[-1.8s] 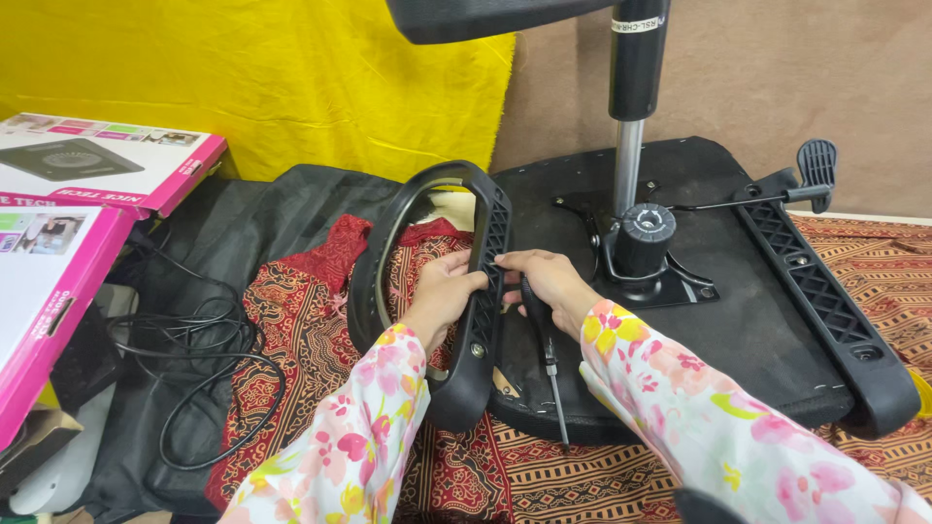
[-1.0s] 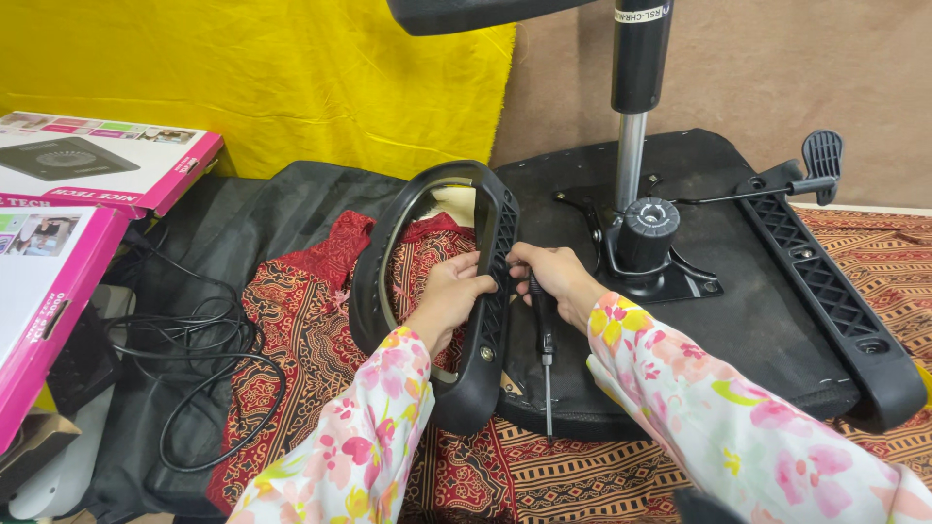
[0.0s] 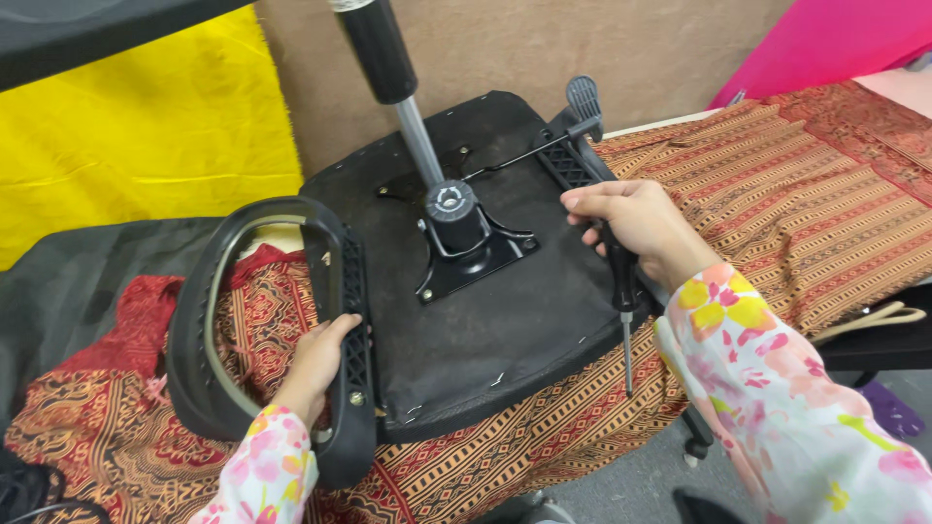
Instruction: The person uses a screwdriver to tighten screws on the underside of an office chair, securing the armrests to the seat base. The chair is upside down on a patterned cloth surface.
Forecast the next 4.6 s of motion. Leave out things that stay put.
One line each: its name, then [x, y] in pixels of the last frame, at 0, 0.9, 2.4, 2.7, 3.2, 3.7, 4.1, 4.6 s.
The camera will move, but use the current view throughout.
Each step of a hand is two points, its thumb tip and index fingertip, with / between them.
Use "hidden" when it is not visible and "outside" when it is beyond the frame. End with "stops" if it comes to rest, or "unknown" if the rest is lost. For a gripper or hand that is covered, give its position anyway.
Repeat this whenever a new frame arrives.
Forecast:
black-handled screwdriver: [623, 298] [662, 328] hidden hidden hidden [522, 426] [508, 421] [499, 424]
black loop armrest: [274, 335] [128, 396] [319, 315] stops
small metal screw: [355, 397] [355, 397] [355, 397] [355, 397] [406, 365] [399, 363] stops
left hand: [352, 319]/[362, 325] [210, 398]/[229, 396] [391, 345]/[361, 383] [405, 351]/[381, 376] [409, 343]/[392, 368] [392, 334]/[398, 357] [403, 344]/[402, 363] [407, 341]/[386, 339]
right hand: [574, 201]/[566, 202] [621, 260]/[619, 256] [396, 357]/[400, 349] [409, 371]/[417, 359] [418, 375]/[421, 365] [415, 372]/[423, 370] [415, 372]/[421, 368] [415, 362]/[423, 370]

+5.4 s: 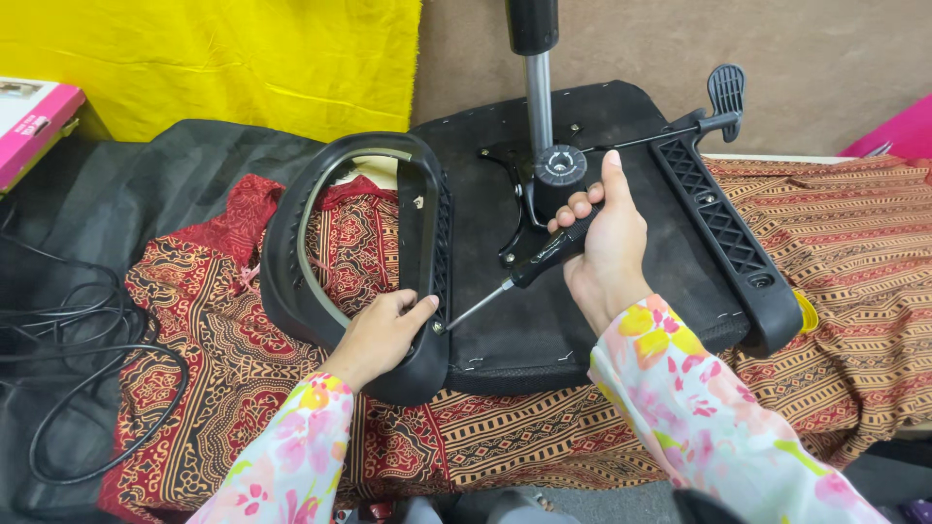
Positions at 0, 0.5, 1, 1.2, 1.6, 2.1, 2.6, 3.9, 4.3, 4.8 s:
black-handled screwdriver: [530, 268] [531, 269] [532, 271] [533, 279] [533, 278] [535, 295] [532, 295] [536, 298] [535, 283] [534, 282]

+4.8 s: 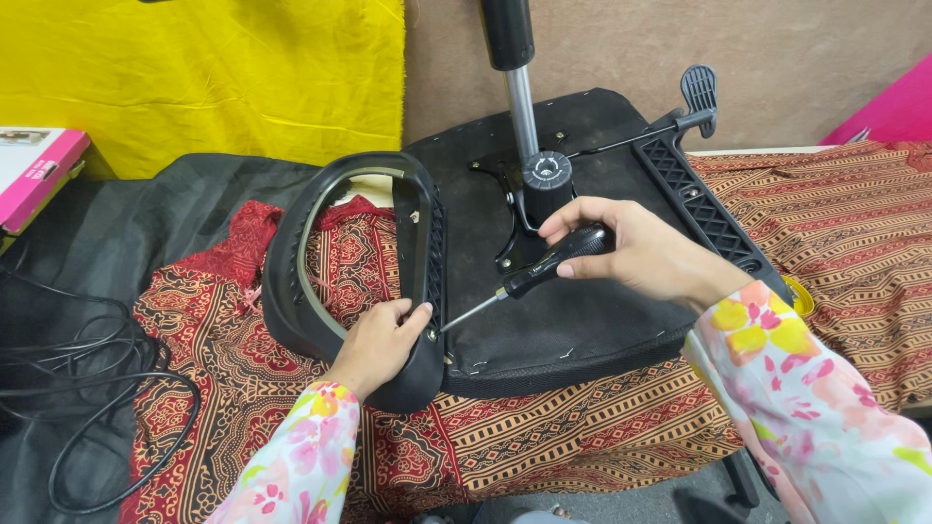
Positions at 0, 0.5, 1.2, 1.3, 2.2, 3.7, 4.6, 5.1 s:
black-handled screwdriver: [526, 279] [529, 287] [526, 283] [529, 289] [531, 286] [535, 296] [525, 346] [561, 249]
left hand: [427, 304]/[413, 319] [429, 304]/[410, 327] [428, 303]/[411, 328] [428, 302]/[409, 329] [430, 305]/[410, 333] [442, 315]/[415, 341] [436, 311]/[408, 273] [444, 316]/[407, 346]
right hand: [553, 270]/[540, 239] [558, 262]/[545, 246] [558, 281]/[544, 241] [551, 269]/[549, 245] [565, 281]/[550, 250] [562, 258]/[574, 264] [567, 358]/[542, 322] [537, 299]/[567, 296]

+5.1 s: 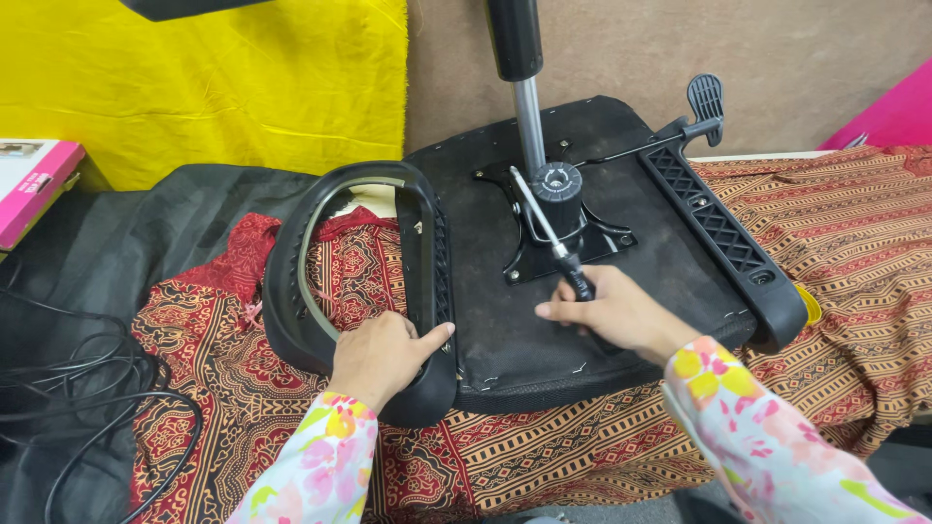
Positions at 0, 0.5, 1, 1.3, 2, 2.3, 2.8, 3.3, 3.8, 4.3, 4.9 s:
black-handled screwdriver: [565, 262] [473, 296] [469, 295] [463, 292] [462, 284] [500, 274] [725, 238] [887, 255] [868, 283] [863, 278] [797, 163]
black loop armrest: [360, 288] [358, 289] [356, 289] [358, 290] [358, 292] [362, 286] [351, 267] stops
small metal screw: hidden hidden hidden hidden hidden hidden [662, 283] [810, 273] hidden hidden hidden
left hand: [448, 331]/[410, 362] [443, 325]/[413, 360] [442, 324]/[418, 361] [442, 323]/[418, 358] [432, 312]/[419, 352] [398, 279]/[398, 308] [624, 257]/[607, 276] [765, 260]/[689, 200] [767, 249]/[712, 187] [754, 253]/[699, 193] [752, 255]/[682, 197]
right hand: [542, 312]/[572, 309] [448, 349]/[467, 339] [447, 347]/[465, 339] [446, 346]/[461, 336] [443, 338]/[455, 328] [485, 331]/[498, 319] [681, 289]/[702, 281] [826, 268]/[849, 272] [823, 303]/[837, 308] [820, 294]/[826, 298] [817, 190]/[803, 162]

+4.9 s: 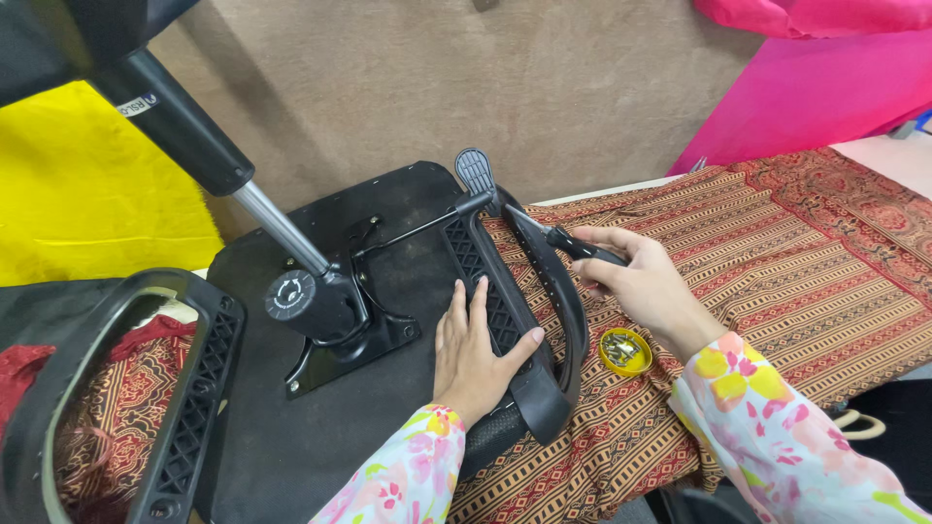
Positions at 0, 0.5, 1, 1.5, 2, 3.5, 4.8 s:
black-handled screwdriver: [562, 240] [541, 228] [492, 222] [481, 211] stops
left hand: [539, 336]/[477, 279] [538, 332]/[465, 281] [539, 330]/[466, 280] [533, 324]/[467, 276] [492, 272]/[486, 271] [501, 258]/[487, 258] [475, 311]/[455, 268]
right hand: [579, 267]/[572, 236] [547, 194]/[587, 163] [475, 203]/[504, 158] [462, 197]/[484, 161] [465, 204]/[478, 169] [483, 211]/[480, 191] [450, 188]/[476, 170]

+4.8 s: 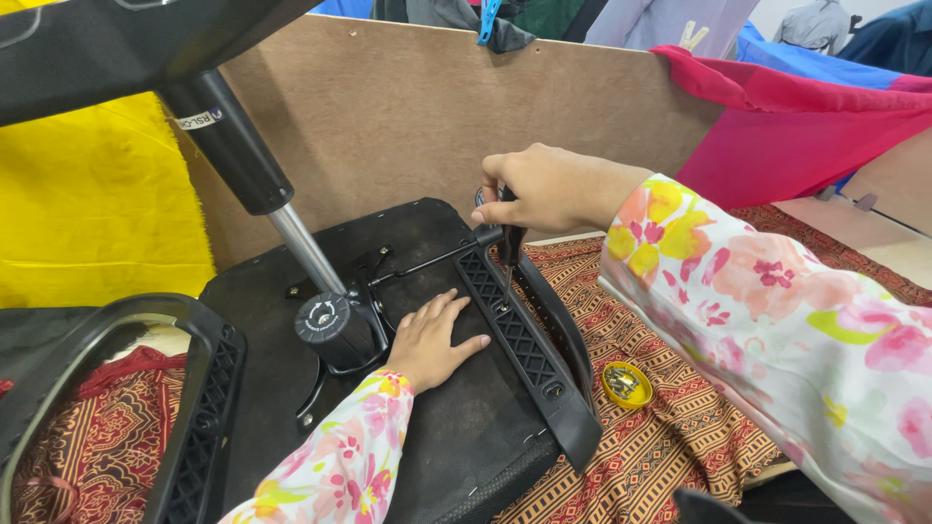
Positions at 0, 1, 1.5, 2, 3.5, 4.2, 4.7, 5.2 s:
left hand: [483, 340]/[461, 298] [438, 340]/[459, 304] [431, 338]/[464, 313] [456, 321]/[471, 289] [474, 316]/[502, 299] [476, 313]/[501, 288] [472, 314]/[484, 299] [473, 316]/[490, 298]
right hand: [481, 220]/[503, 206] [500, 225]/[513, 211] [499, 238]/[505, 223] [519, 248]/[504, 231] [483, 237]/[494, 214] [514, 249]/[514, 227] [491, 253]/[499, 226] [527, 250]/[514, 259]

